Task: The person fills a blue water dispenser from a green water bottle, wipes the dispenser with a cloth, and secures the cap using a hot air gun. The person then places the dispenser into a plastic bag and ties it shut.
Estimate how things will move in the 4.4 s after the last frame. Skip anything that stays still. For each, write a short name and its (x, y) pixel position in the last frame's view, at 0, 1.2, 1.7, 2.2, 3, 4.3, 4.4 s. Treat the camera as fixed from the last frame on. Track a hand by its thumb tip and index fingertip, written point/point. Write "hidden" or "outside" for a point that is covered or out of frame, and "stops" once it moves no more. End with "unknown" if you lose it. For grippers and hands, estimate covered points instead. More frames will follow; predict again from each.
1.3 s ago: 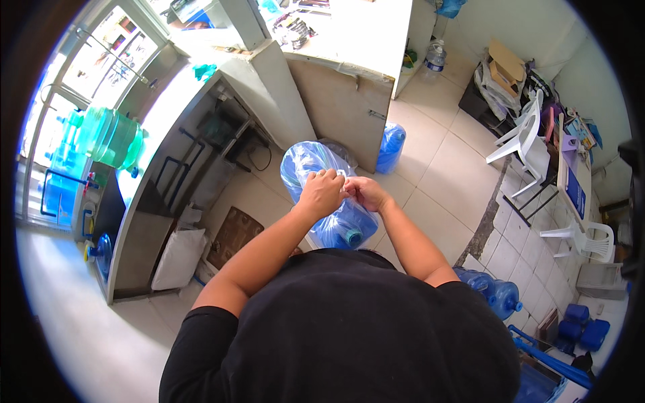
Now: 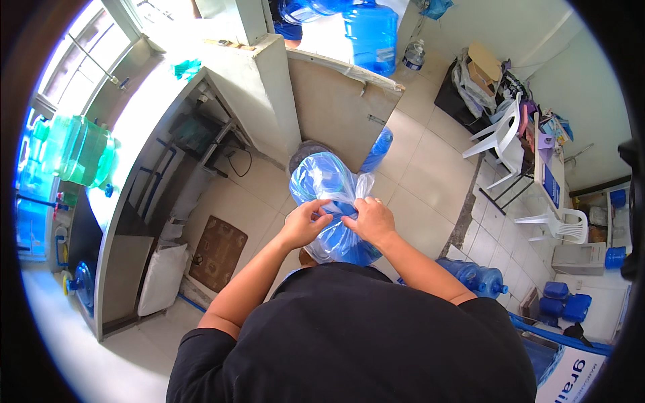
blue water dispenser in clear plastic bag: (333, 207) (357, 210) (422, 220) (406, 209) (391, 179) (502, 150) (502, 150)
left hand: (329, 219)/(328, 203) (302, 106)/(295, 93) (314, 54)/(322, 21) (285, 65)/(283, 39) (286, 61)/(293, 36) (488, 163)/(485, 137) (484, 163)/(480, 137)
right hand: (346, 219)/(358, 208) (381, 225)/(384, 221) (436, 226)/(438, 221) (413, 212)/(414, 207) (399, 181)/(401, 174) (621, 191)/(616, 196) (622, 190)/(616, 194)

